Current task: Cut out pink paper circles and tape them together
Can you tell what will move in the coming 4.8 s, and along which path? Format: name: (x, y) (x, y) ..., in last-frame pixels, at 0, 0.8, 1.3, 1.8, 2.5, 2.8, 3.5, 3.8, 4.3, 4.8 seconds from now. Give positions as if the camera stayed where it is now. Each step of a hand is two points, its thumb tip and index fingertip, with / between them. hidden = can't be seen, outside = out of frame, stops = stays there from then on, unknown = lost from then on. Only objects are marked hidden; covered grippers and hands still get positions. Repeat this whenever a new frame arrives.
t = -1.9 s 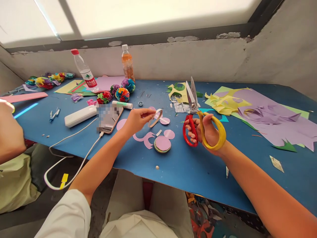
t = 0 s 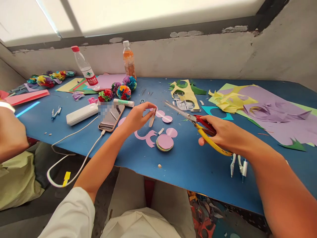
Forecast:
red and yellow handled scissors: (201, 126) (195, 127) (193, 126) (191, 126) (192, 125) stops
thin tape roll: (153, 117) (152, 118) (154, 118) (154, 116) (156, 113) (158, 108) (155, 111) stops
left hand: (154, 112)/(156, 109) (154, 122)/(157, 112) (154, 122)/(156, 115) (153, 121)/(154, 113) (162, 116)/(162, 117) (173, 132)/(177, 136) (174, 133)/(175, 133) (173, 132)/(175, 134) (172, 133)/(173, 134) (169, 132)/(174, 136)
right hand: (193, 137)/(197, 127) (192, 133)/(193, 119) (191, 129)/(196, 117) (191, 129)/(194, 119) (192, 127)/(191, 118) (194, 126)/(193, 117) (192, 126)/(194, 119) (192, 127)/(193, 119) stops

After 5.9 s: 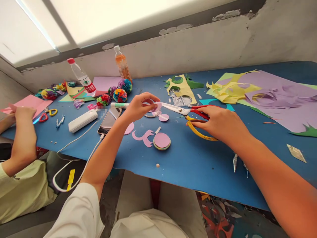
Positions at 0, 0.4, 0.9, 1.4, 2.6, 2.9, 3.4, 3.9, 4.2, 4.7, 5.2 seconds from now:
small pink paper circle: (157, 108) (164, 124) (175, 121) (186, 115) (181, 115) (182, 116) (183, 117) (183, 117) (184, 118) (183, 118) (187, 117)
left hand: (157, 106)/(158, 103) (162, 124)/(168, 124) (175, 119)/(175, 117) (187, 120)/(182, 123) (186, 123)/(183, 124) (184, 125)/(183, 126) (187, 124)/(184, 126) (186, 126)/(184, 127) (187, 127)/(185, 128) (187, 127)/(185, 126) (186, 124)/(184, 125)
right hand: (191, 118)/(192, 112) (194, 118)/(198, 112) (180, 119)/(178, 120) (186, 112)/(185, 114) (188, 120)/(183, 124) (188, 122)/(184, 126) (186, 123)/(183, 127) (188, 123)/(185, 129) (190, 123)/(189, 131) (189, 123)/(185, 127) (195, 117)/(193, 122)

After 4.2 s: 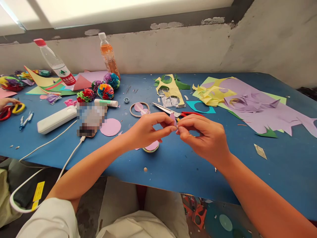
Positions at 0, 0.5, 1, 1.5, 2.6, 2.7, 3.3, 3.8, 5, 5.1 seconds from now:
small pink paper circle: (173, 119) (173, 119) (176, 119) (175, 112) (148, 139) (148, 139) (148, 140) (148, 140) stops
left hand: (177, 130)/(175, 130) (177, 129)/(175, 129) (176, 126)/(174, 127) (171, 118)/(168, 120) (140, 121)/(142, 125) (141, 121)/(142, 125) (141, 121)/(142, 125) (145, 133)/(149, 133) (145, 119)/(147, 121) (146, 116)/(146, 112)
right hand: (180, 126)/(179, 133) (179, 126)/(175, 130) (185, 119)/(182, 124) (184, 111)/(181, 110) (158, 143)/(149, 144) (158, 143)/(149, 144) (157, 144)/(150, 145) (157, 143)/(149, 145) (163, 133)/(163, 141) (166, 125)/(164, 125)

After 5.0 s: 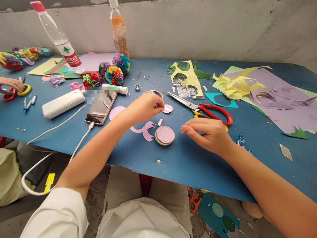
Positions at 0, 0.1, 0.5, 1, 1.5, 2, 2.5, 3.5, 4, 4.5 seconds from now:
thin tape roll: (155, 97) (155, 98) (156, 98) (181, 97) (202, 93) (198, 82) (156, 91) (181, 95) (208, 100) (209, 99)
taped chain of pink circles: (164, 106) (164, 106) (164, 106) (175, 111) (182, 112) (182, 113) (182, 117) (183, 121) stops
left hand: (161, 110)/(162, 112) (161, 106)/(161, 102) (160, 110)/(160, 102) (174, 107)/(174, 110) (193, 91)/(182, 98) (177, 72)/(182, 84) (158, 95)/(157, 98) (180, 107)/(179, 107) (195, 110)/(198, 92) (203, 121)/(206, 115)
right hand: (183, 127)/(181, 135) (185, 117)/(181, 118) (184, 117)/(180, 112) (188, 108)/(189, 98) (187, 112)/(185, 101) (189, 112)/(189, 108) (201, 113)/(196, 115) (195, 110)/(192, 99) (212, 107)/(211, 101) (200, 112)/(191, 107)

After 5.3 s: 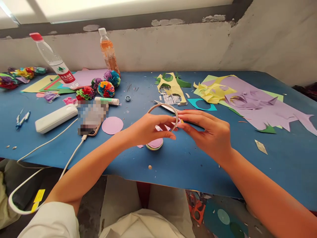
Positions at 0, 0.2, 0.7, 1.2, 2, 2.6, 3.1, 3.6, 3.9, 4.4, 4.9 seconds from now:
thin tape roll: (163, 117) (159, 115) (151, 111) (179, 99) (170, 100) (170, 106) (170, 105) (169, 105) (169, 105) (169, 107) (159, 105)
taped chain of pink circles: (164, 128) (164, 128) (164, 128) (164, 128) (165, 126) (165, 126) (165, 125) (165, 125) (165, 125) (158, 117) (156, 116)
left hand: (177, 136)/(177, 131) (170, 130)/(173, 124) (154, 118)/(157, 118) (164, 108)/(169, 112) (154, 126)/(152, 122) (150, 131)/(149, 127) (143, 123)/(146, 120) (158, 125)/(152, 122) (158, 129)/(154, 126) (153, 122)/(153, 119) (149, 114)/(152, 113)
right hand: (176, 125)/(175, 121) (178, 119)/(177, 118) (174, 117)/(176, 115) (180, 104)/(178, 94) (176, 86)/(176, 94) (172, 93)/(172, 101) (174, 91)/(175, 100) (174, 89)/(175, 98) (174, 89)/(175, 99) (173, 92)/(176, 101) (163, 91)/(163, 97)

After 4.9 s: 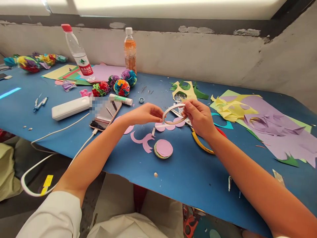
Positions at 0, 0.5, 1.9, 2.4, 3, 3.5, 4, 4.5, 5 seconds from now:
thin tape roll: (175, 114) (176, 116) (172, 122) stops
left hand: (162, 121)/(166, 120) (160, 125)/(160, 126) (157, 125)/(160, 129) (158, 124)/(161, 128) (159, 124)/(162, 127) (158, 124)/(161, 128) (158, 124)/(162, 122) (158, 124)/(161, 126) (157, 124)/(161, 127)
right hand: (183, 101)/(181, 107) (179, 105)/(180, 111) (172, 117)/(170, 119) (172, 116)/(169, 119) (171, 118)/(170, 120) (172, 116)/(171, 119) stops

